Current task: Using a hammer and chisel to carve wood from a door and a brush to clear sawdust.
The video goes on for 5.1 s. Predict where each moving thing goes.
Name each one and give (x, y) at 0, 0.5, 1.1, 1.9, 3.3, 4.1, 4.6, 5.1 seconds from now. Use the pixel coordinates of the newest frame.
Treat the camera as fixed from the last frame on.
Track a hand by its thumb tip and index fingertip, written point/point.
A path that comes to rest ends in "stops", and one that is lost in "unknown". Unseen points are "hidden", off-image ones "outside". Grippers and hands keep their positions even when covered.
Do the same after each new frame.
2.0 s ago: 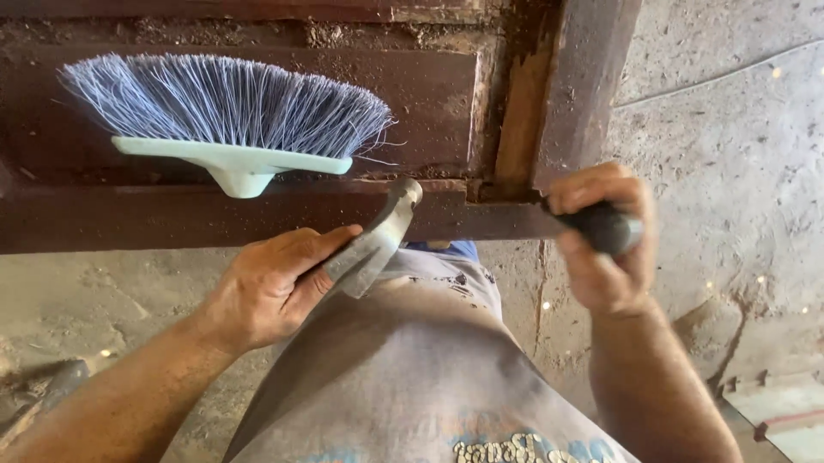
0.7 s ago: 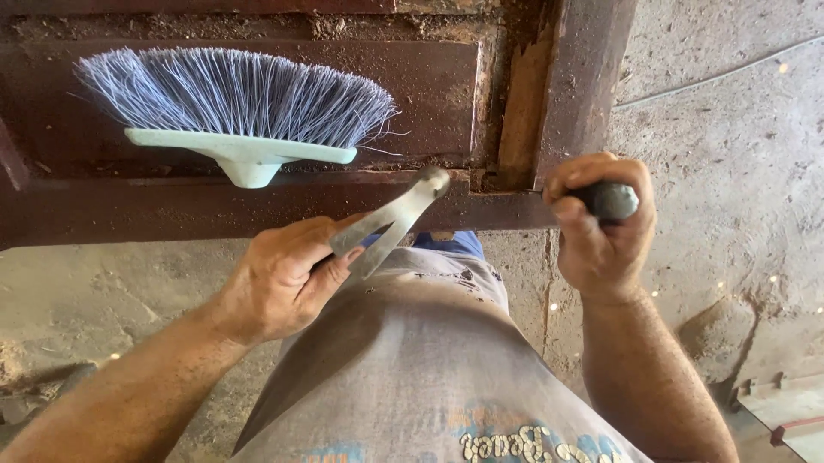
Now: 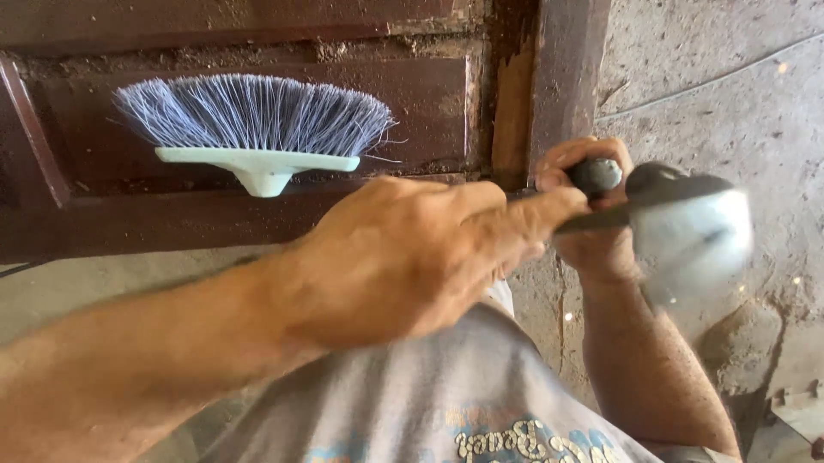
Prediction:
steel claw hammer with black and yellow grip: (599, 221) (520, 215) (365, 234) (329, 217) (480, 192) (432, 192) (463, 188) (422, 169)
wood chisel with black handle: (590, 177) (564, 186) (580, 223) (540, 169) (542, 163) (542, 163) (538, 153) (533, 172)
left hand: (516, 249)/(578, 176) (466, 242)/(515, 189) (350, 260)/(379, 241) (326, 236)/(342, 216) (426, 226)/(447, 162) (403, 219)/(417, 182) (427, 223)/(439, 150) (399, 212)/(402, 137)
right hand: (564, 177)/(572, 169) (612, 198)/(549, 181) (566, 249)/(579, 231) (513, 173)/(517, 166) (551, 223)/(575, 158) (497, 173)/(502, 159) (519, 211)/(522, 157) (491, 185)/(506, 167)

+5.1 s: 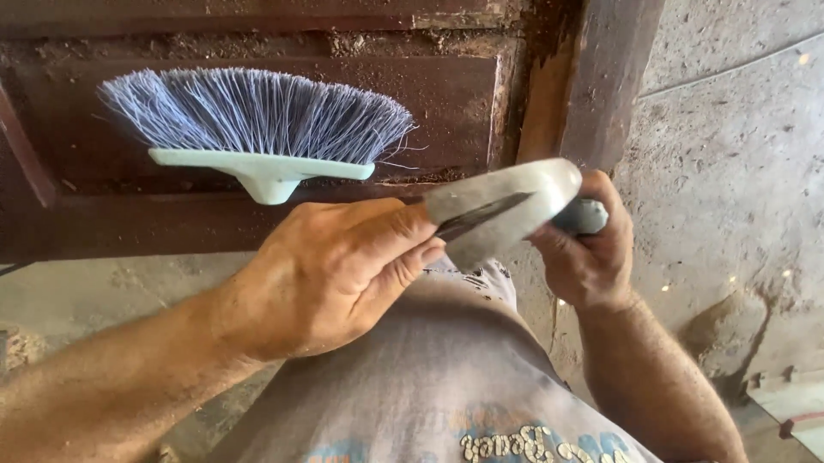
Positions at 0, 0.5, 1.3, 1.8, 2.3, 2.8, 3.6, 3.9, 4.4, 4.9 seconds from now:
steel claw hammer with black and yellow grip: (463, 221) (465, 220) (512, 226) (590, 240) (627, 280) (594, 328) (473, 281) (392, 268) (362, 299) (346, 313)
wood chisel with black handle: (577, 216) (569, 206) (636, 196) (659, 204) (643, 221) (564, 238) (599, 219) (647, 220) (617, 256) (594, 260)
left hand: (431, 257)/(448, 193) (427, 257)/(450, 194) (448, 261)/(493, 220) (506, 265)/(573, 215) (522, 289)/(600, 246) (505, 323)/(572, 280) (412, 275)/(474, 250) (371, 302)/(398, 251) (353, 334)/(368, 284) (339, 348)/(356, 296)
right hand: (529, 226)/(545, 205) (523, 224)/(535, 190) (599, 203)/(610, 192) (625, 229)/(617, 207) (615, 244)/(609, 218) (514, 240)/(538, 233) (544, 219)/(557, 216) (609, 243)/(638, 193) (605, 258)/(633, 244) (582, 268)/(610, 257)

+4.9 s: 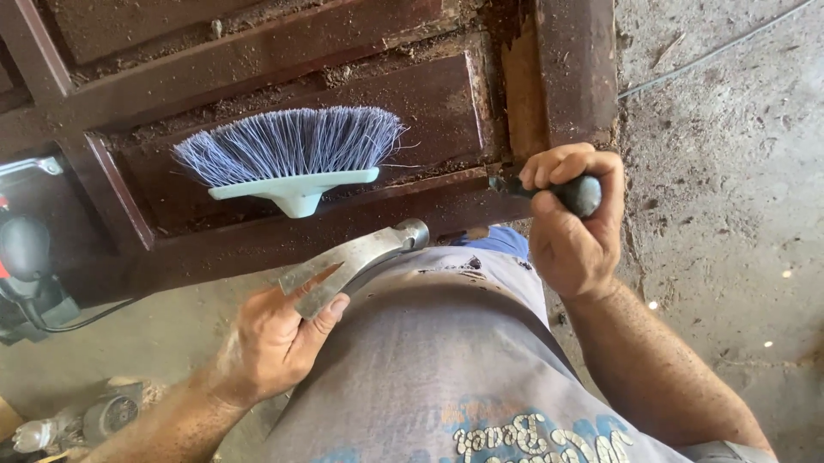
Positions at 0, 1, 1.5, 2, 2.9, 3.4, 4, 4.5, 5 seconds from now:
steel claw hammer with black and yellow grip: (332, 270) (333, 274) (509, 286) (492, 263) (312, 194) (247, 174) stops
wood chisel with black handle: (551, 190) (536, 202) (536, 215) (535, 217) (557, 209) (567, 165) (421, 166) (459, 148) (486, 119)
left hand: (340, 310)/(345, 260) (334, 314)/(334, 270) (451, 299)/(471, 283) (440, 295)/(479, 254) (302, 212)/(300, 185) (334, 196)/(335, 167) (430, 185)/(445, 141) (456, 164)/(467, 135) (484, 139)/(469, 115)
right hand: (543, 201)/(563, 183) (524, 207)/(545, 190) (508, 211)/(526, 200) (499, 217)/(518, 212) (534, 176)/(539, 169) (482, 219)/(466, 218) (541, 226)/(565, 186) (588, 173)/(633, 124) (594, 157)/(628, 124)

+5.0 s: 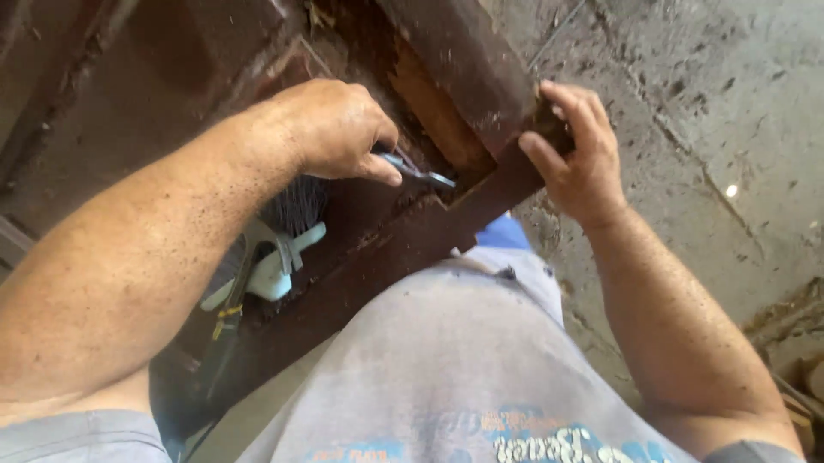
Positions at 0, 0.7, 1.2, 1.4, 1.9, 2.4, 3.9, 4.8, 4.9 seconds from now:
wood chisel with black handle: (393, 162) (409, 153) (404, 140) (370, 140) (476, 210) (514, 168) (491, 160) stops
left hand: (397, 185)/(378, 164) (412, 173)/(387, 160) (406, 171)/(407, 158) (400, 161)/(394, 160) (474, 255)/(478, 233) (400, 313)/(395, 290) (473, 275)/(463, 266) (419, 260)/(410, 255) (419, 263)/(408, 256)
right hand: (527, 135)/(544, 87) (520, 131)/(543, 82) (519, 130)/(541, 81) (487, 172)/(509, 102) (530, 217)/(489, 188) (550, 172)/(527, 160) (526, 145)/(505, 154) stops

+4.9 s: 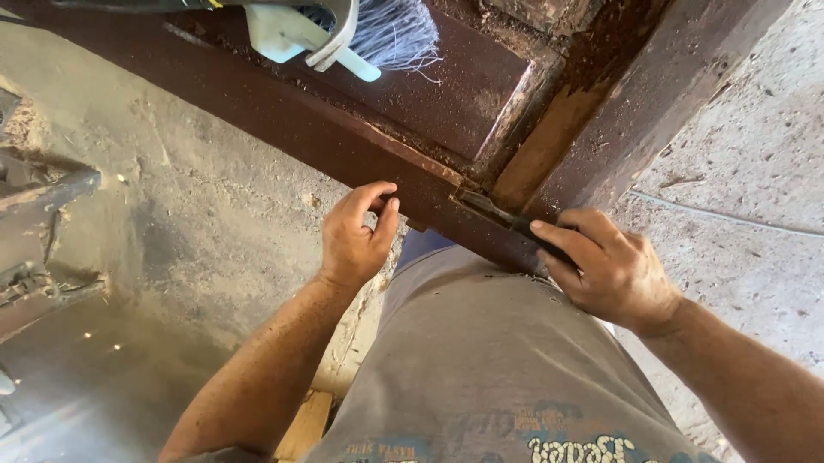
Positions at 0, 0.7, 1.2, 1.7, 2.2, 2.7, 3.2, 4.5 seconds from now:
steel claw hammer with black and yellow grip: (255, 4) (255, 4) (255, 4) (255, 4) (255, 4) (255, 4) outside outside
wood chisel with black handle: (524, 226) (575, 199) (536, 124) (549, 119) (526, 121) (513, 122) (512, 137) (521, 121)
left hand: (394, 202)/(395, 189) (546, 220)/(569, 186) (533, 150)/(541, 136) (547, 154)/(550, 135) (514, 158)/(520, 107) (354, 127)/(378, 100) outside (259, 16)/(288, 11)
right hand: (545, 253)/(537, 234) (572, 204)/(595, 161) (555, 113)/(591, 76) (569, 110)/(657, 36) (536, 117)/(576, 57) (528, 106)/(567, 64) (528, 123)/(556, 92) (530, 117)/(558, 77)

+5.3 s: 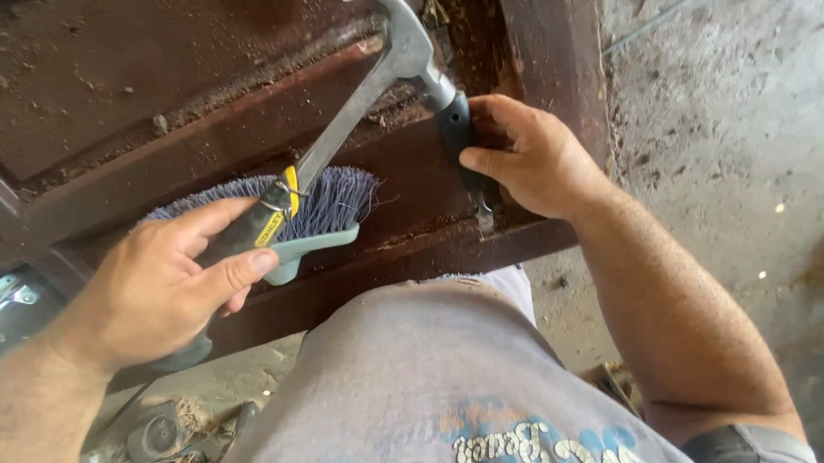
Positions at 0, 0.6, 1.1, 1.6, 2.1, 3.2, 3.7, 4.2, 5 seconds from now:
steel claw hammer with black and yellow grip: (306, 171) (292, 186) (287, 203) (298, 216) (303, 209) (332, 173) (318, 213) (320, 255) (362, 298)
wood chisel with black handle: (467, 161) (464, 170) (563, 151) (507, 186) (483, 165) (504, 152) (591, 237) (576, 293) (573, 316)
left hand: (263, 261)/(263, 199) (275, 272)/(285, 239) (270, 292)/(284, 269) (280, 305)/(291, 274) (286, 296)/(302, 264) (312, 260)/(325, 216) (311, 323)/(328, 279) (318, 372)/(332, 318) (345, 431)/(354, 355)
right hand: (468, 159)/(461, 116) (471, 163)/(450, 148) (592, 120)/(542, 105) (496, 183)/(489, 188) (471, 159)/(462, 156) (492, 153)/(499, 117) (578, 241)/(588, 220) (564, 297)/(570, 290) (556, 316)/(559, 305)

